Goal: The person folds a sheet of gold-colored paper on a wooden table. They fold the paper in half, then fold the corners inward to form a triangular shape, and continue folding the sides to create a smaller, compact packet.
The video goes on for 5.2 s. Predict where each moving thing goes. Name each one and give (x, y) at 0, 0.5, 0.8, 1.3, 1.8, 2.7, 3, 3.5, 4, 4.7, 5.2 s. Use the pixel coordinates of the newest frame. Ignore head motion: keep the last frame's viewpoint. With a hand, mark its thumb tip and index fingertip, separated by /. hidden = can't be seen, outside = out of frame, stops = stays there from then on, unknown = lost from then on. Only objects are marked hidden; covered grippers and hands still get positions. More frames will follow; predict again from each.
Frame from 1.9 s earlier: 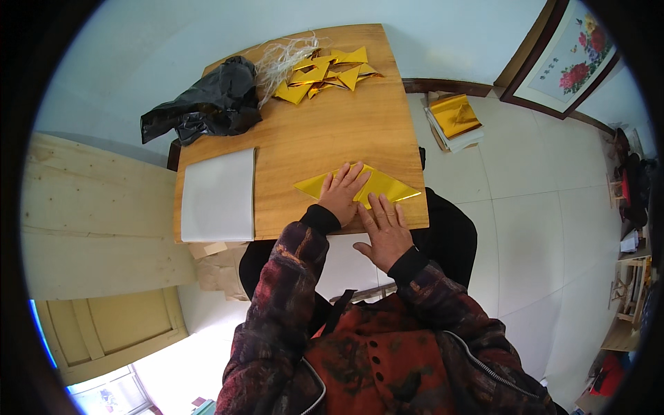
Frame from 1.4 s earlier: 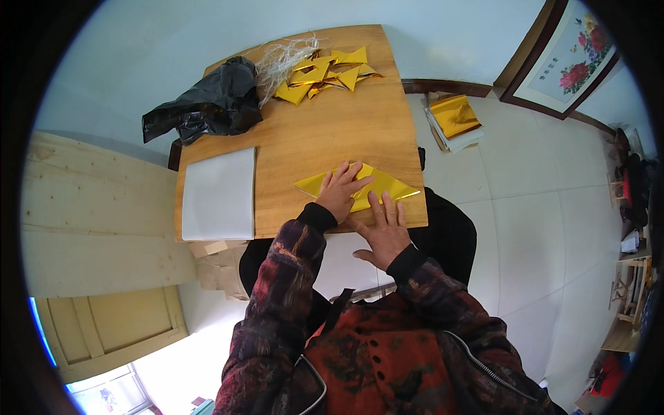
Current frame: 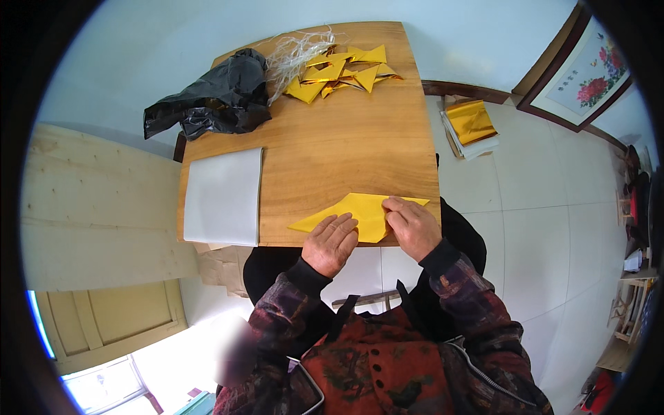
left hand: (351, 237)/(353, 235) (345, 233)/(350, 229) (348, 215)/(349, 211) (351, 207)/(354, 200) (350, 209)/(353, 200) (351, 207)/(353, 199) (352, 207)/(354, 199) (352, 207)/(353, 199) (353, 209)/(355, 200) (351, 218)/(346, 199) (342, 225)/(347, 201)
right hand: (391, 222)/(390, 217) (393, 230)/(388, 219) (399, 231)/(389, 209) (393, 235)/(387, 219) (394, 237)/(388, 222) (382, 261)/(379, 217) (379, 265)/(377, 216) (378, 265)/(375, 219) stops

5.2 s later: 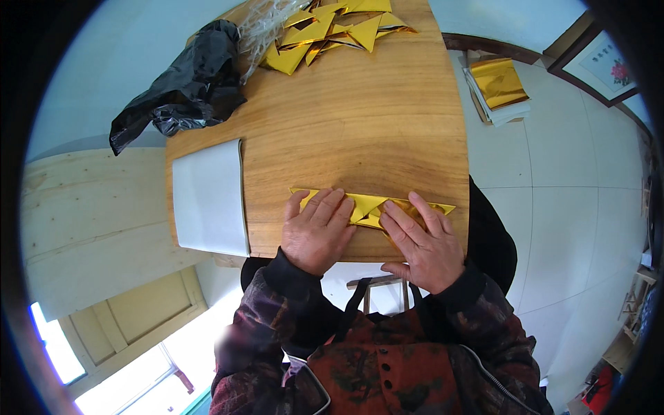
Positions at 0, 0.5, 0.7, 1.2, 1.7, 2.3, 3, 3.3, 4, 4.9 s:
gold foil paper sheet: (368, 210) (370, 209) (370, 209) (371, 209) (373, 211) (373, 211) (372, 204) (367, 201) (374, 197) (383, 204)
left hand: (345, 227)/(349, 200) (348, 221)/(345, 198) (348, 225)/(345, 197) (387, 258)/(366, 203) unknown

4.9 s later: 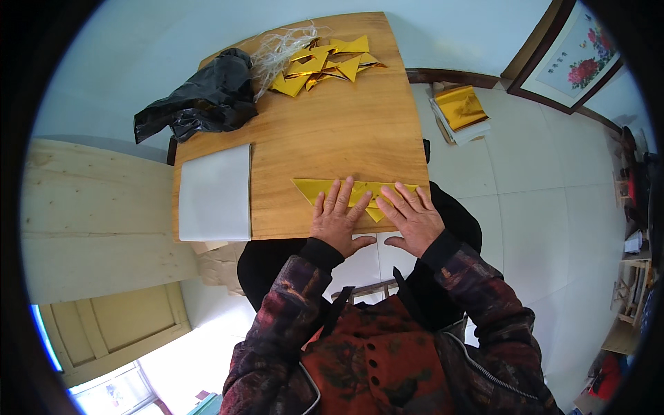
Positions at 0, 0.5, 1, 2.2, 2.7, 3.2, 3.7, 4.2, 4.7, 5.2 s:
gold foil paper sheet: (363, 197) (357, 193) (367, 193) (351, 190) (347, 188) (344, 184) stops
left hand: (372, 240)/(369, 192) (364, 238)/(370, 198) (371, 235)/(367, 189) (353, 219)/(361, 190) (358, 218)/(361, 192) (353, 224)/(364, 194) (343, 222)/(358, 186) (343, 219)/(356, 183) (344, 218)/(358, 187) (344, 217)/(359, 189)
right hand: (388, 242)/(379, 201) (360, 238)/(362, 190) (378, 235)/(389, 186) (398, 250)/(380, 225) (394, 234)/(379, 224) (383, 215)/(379, 212) (365, 191)/(374, 198) (365, 189)/(371, 191) stops

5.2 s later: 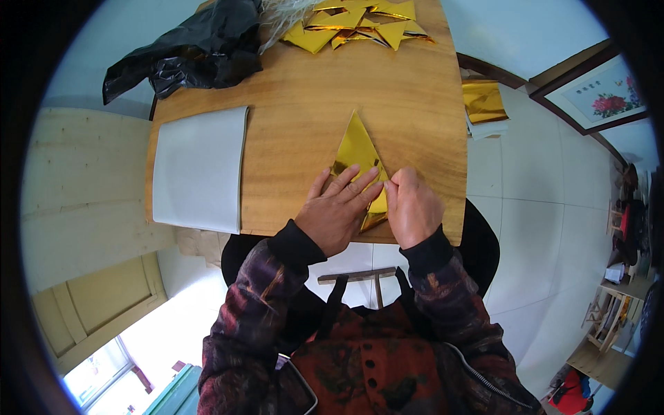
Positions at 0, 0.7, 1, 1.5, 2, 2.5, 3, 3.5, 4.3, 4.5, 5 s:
right hand: (385, 183)/(397, 187) (401, 195)/(404, 194) (402, 193)/(405, 192) (402, 192)/(406, 191) (400, 191)/(404, 191) (401, 209)/(402, 201) (398, 230)/(400, 206) (400, 209)/(406, 206) (368, 252)/(375, 212) (369, 260)/(370, 212) unknown

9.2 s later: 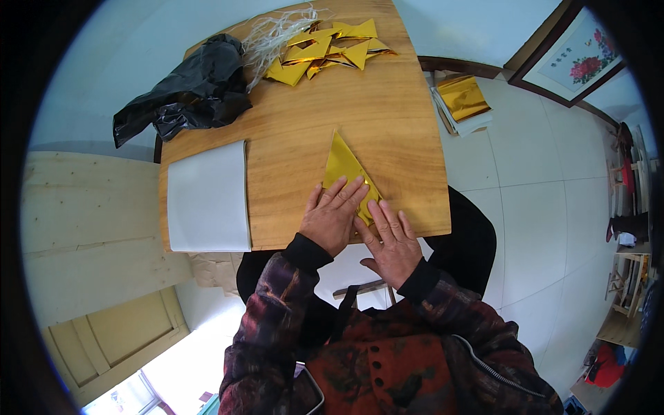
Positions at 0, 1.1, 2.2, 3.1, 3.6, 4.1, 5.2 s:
gold foil paper sheet: (347, 177) (345, 176) (342, 242) (333, 250) (370, 255) (372, 241) (358, 207)
left hand: (352, 216)/(363, 187) (348, 207)/(359, 182) (339, 275)/(339, 241) (365, 293)/(363, 264) (357, 296)/(356, 288) (341, 217)/(346, 210) (350, 223)/(353, 185)
right hand: (364, 264)/(357, 220) (364, 259)/(366, 214) (378, 263)/(374, 263) (368, 282)/(366, 276) (376, 288)/(370, 281) (368, 231)/(369, 220) (389, 244)/(369, 226)

